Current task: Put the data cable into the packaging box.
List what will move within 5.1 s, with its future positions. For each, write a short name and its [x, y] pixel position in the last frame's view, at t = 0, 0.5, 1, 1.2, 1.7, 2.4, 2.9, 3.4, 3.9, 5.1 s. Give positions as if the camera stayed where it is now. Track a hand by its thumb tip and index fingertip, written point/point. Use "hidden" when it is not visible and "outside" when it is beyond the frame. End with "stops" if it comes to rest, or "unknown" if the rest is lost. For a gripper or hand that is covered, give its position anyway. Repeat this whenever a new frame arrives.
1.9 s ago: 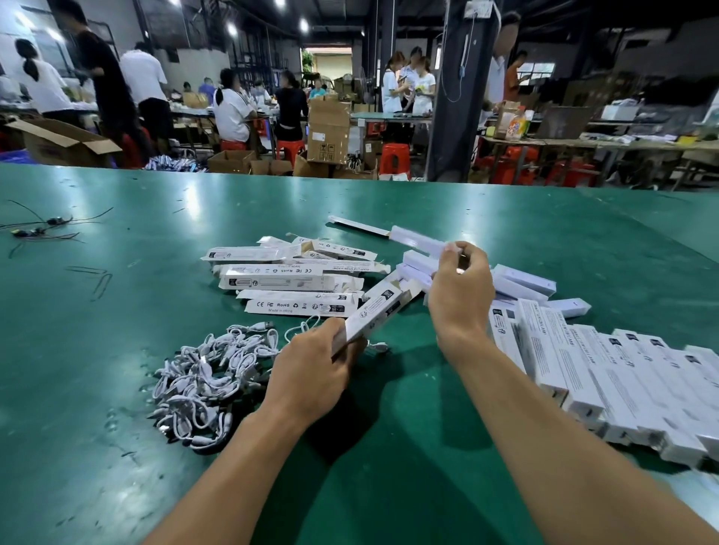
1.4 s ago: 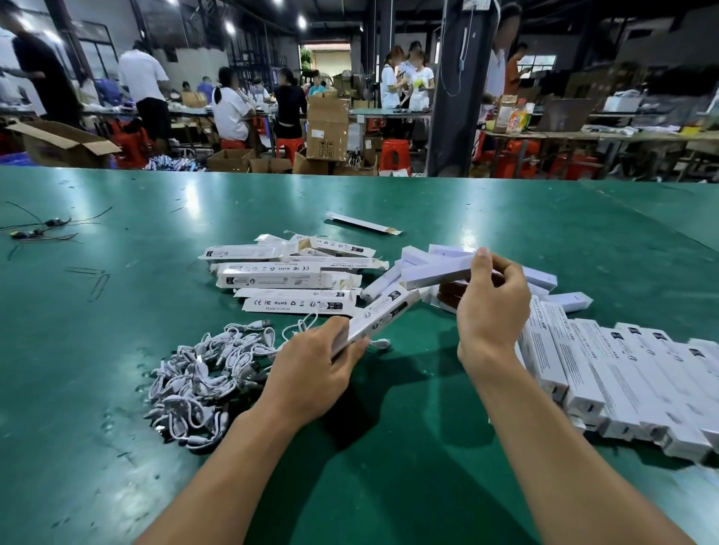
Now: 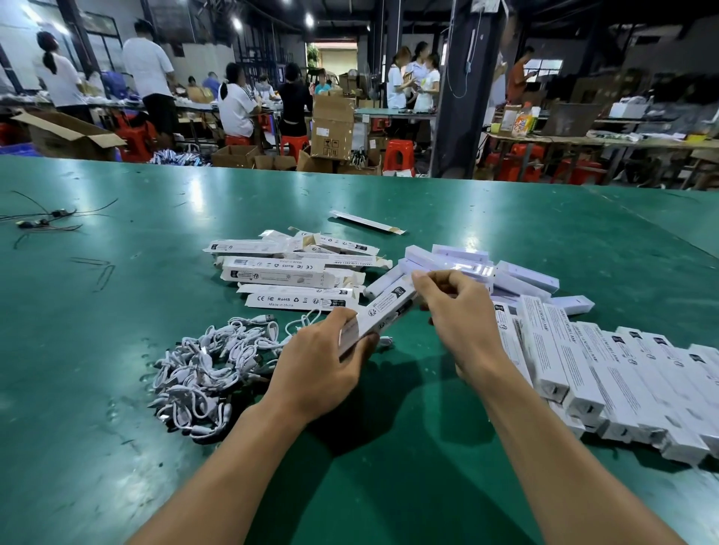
white printed packaging box: [379, 311] [381, 311] [355, 287] [321, 273] [348, 292] [336, 309] [334, 309] [373, 303] [383, 320] [380, 318]
coiled white data cable: [383, 342] [383, 342] [383, 342] [383, 342] [358, 341] [361, 313] [360, 313] [429, 268] [429, 294] hidden
left hand: [376, 333]/[358, 321] [376, 333]/[361, 319] [348, 308]/[336, 308] [332, 299]/[321, 302] [353, 325]/[333, 318] [363, 321]/[360, 309] [362, 317]/[359, 309] [373, 325]/[352, 321] [382, 335]/[373, 312] [379, 332]/[370, 301]
right hand: [417, 267]/[415, 283] [414, 268]/[401, 299] [402, 289]/[398, 278] [380, 317]/[379, 304] [372, 336]/[374, 339] [370, 309]/[372, 304] [368, 316]/[365, 313] [436, 265]/[439, 257] [430, 281]/[430, 279] [401, 290]/[411, 285]

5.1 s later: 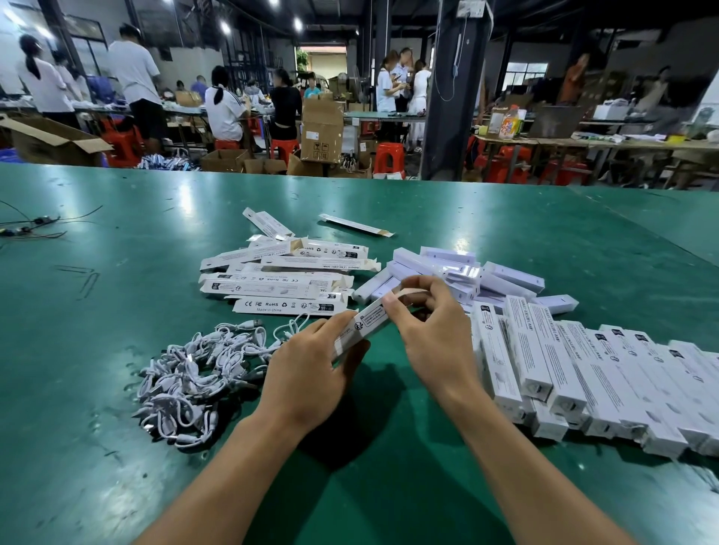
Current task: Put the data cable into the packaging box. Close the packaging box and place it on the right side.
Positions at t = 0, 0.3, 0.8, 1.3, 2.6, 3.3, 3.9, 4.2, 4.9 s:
white printed packaging box: [366, 321] [367, 322] [358, 320] [361, 323] [369, 321] [362, 323] [359, 324] [369, 328] [388, 339]
left hand: [366, 335]/[356, 305] [367, 335]/[357, 306] [357, 334]/[348, 308] [360, 337]/[348, 306] [370, 338]/[363, 319] [360, 337]/[354, 305] [357, 335]/[354, 308] [371, 342]/[365, 336] [393, 350]/[395, 325]
right hand: [387, 293]/[397, 288] [389, 293]/[395, 279] [390, 292]/[391, 291] [392, 292]/[391, 295] [399, 298]/[397, 292] [399, 293]/[393, 295] [394, 297]/[391, 292] [401, 298]/[398, 299] [385, 308]/[414, 273]

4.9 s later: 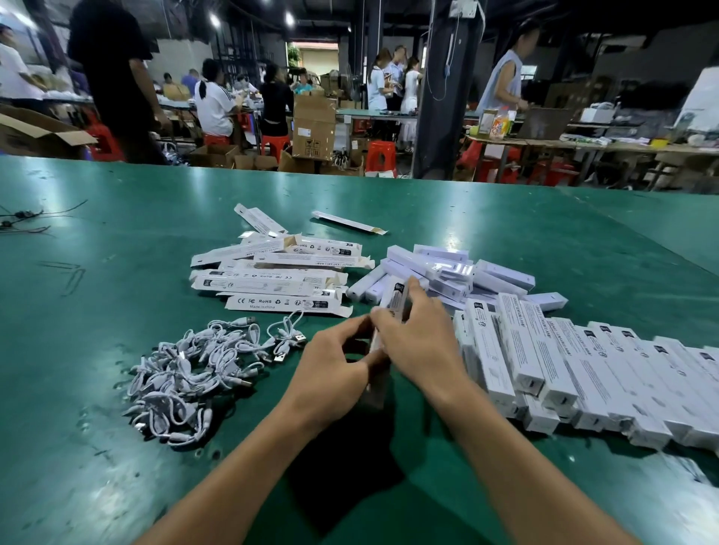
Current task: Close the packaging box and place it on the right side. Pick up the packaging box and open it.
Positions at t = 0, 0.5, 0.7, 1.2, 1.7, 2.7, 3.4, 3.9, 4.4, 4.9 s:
white printed packaging box: [385, 335] [468, 361] [475, 358] [475, 364] [485, 364] [487, 356] stops
white printed packaging box: [284, 303] [284, 303] [284, 303] [284, 303] [284, 303] [284, 303] [283, 299] [346, 326] [346, 315] [349, 319]
left hand: [389, 346]/[391, 321] [383, 355]/[390, 352] [385, 359]/[390, 358] [385, 364]/[392, 362] [385, 367]/[392, 367] [387, 369]/[395, 367] [323, 331]/[315, 313] [357, 323]/[359, 334] [378, 328]/[371, 348] [383, 332]/[371, 351]
right hand: [380, 305]/[409, 270] [459, 317]/[463, 315] [472, 318]/[478, 319] [456, 329]/[451, 306] [462, 318]/[460, 307] [423, 334]/[433, 323] [339, 316]/[347, 311] [362, 368]/[361, 341] [371, 376]/[363, 357] [367, 373]/[381, 368]

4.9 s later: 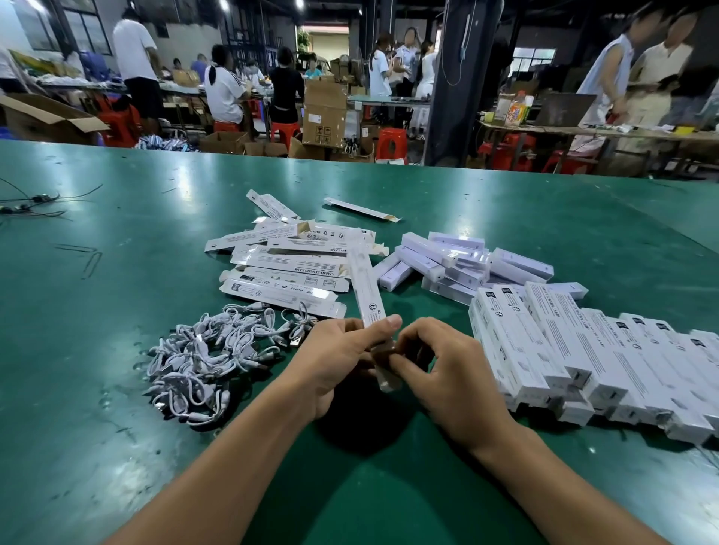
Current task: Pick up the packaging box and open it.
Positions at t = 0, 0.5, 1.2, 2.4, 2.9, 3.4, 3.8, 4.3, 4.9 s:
white printed packaging box: [370, 303] [363, 305] [370, 314] [361, 312] [371, 303] [368, 305] [368, 299] [368, 271] [367, 285]
left hand: [401, 318]/[387, 337] [395, 308]/[387, 340] [399, 317]/[387, 349] [387, 307]/[381, 340] [401, 307]/[396, 341] [390, 305]/[387, 338] [395, 301]/[389, 345] [370, 283]/[386, 301] [362, 318]/[351, 309]
right hand: [384, 359]/[398, 354] [378, 355]/[382, 345] [381, 366]/[367, 357] [374, 364]/[362, 342] [386, 343]/[387, 330] [390, 342]/[389, 339] [386, 347]/[387, 333] [382, 343]/[386, 335] [425, 276]/[425, 259]

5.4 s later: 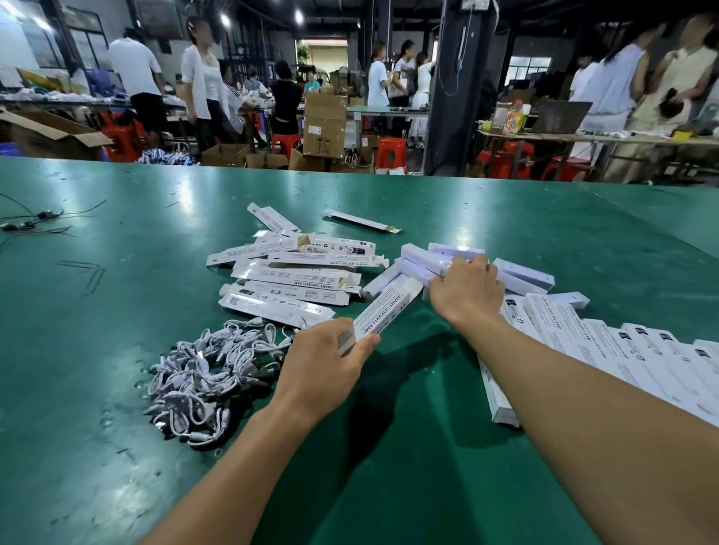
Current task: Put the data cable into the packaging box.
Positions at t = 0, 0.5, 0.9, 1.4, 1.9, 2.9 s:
pale lavender bar lamp: [427, 258] [428, 255] [443, 268] [449, 281] [416, 274] hidden
left hand: [374, 329]/[360, 346] [366, 331]/[356, 336] [375, 332]/[353, 352] [380, 336]/[362, 350] [377, 328]/[353, 352] [374, 316]/[374, 329]
right hand: [442, 275]/[458, 267] [456, 239]/[457, 234] [489, 239]/[464, 255] [479, 246]/[474, 254] [413, 260]/[409, 275] [403, 277]/[411, 267]

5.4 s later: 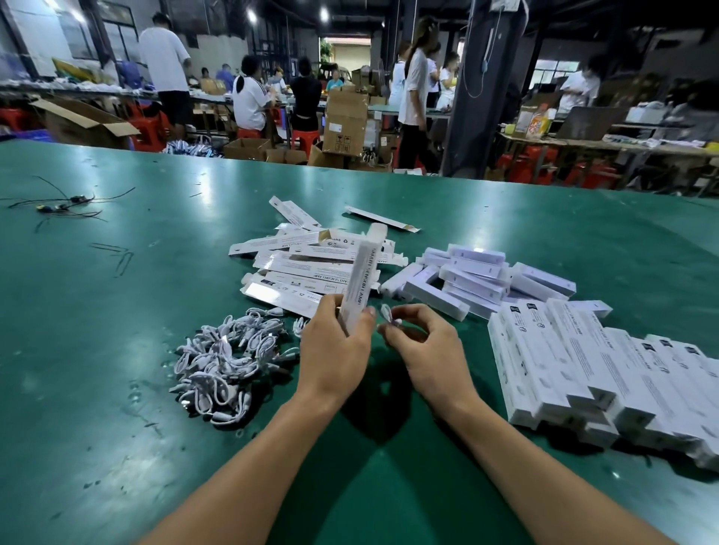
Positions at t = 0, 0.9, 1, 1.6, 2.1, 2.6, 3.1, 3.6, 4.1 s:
white printed packaging box: [359, 283] [371, 302] [376, 293] [412, 316] [415, 320] [413, 319] [414, 318] [413, 318] [409, 321]
coiled white data cable: [389, 316] [397, 325] [399, 336] [471, 285] [462, 286] hidden hidden hidden hidden
left hand: [374, 305]/[359, 303] [401, 324]/[379, 305] [404, 326]/[378, 305] [415, 329]/[387, 334] [412, 330]/[394, 338] [413, 327]/[388, 347] [412, 327]/[390, 344] [415, 328]/[399, 331] [409, 341]/[394, 312]
right hand: [376, 333]/[383, 329] [388, 342]/[404, 296] [389, 340]/[402, 303] [478, 286]/[486, 275] [458, 290]/[457, 279] [456, 288]/[455, 279] [458, 290]/[455, 286] [447, 292]/[453, 288] [448, 297]/[447, 301]

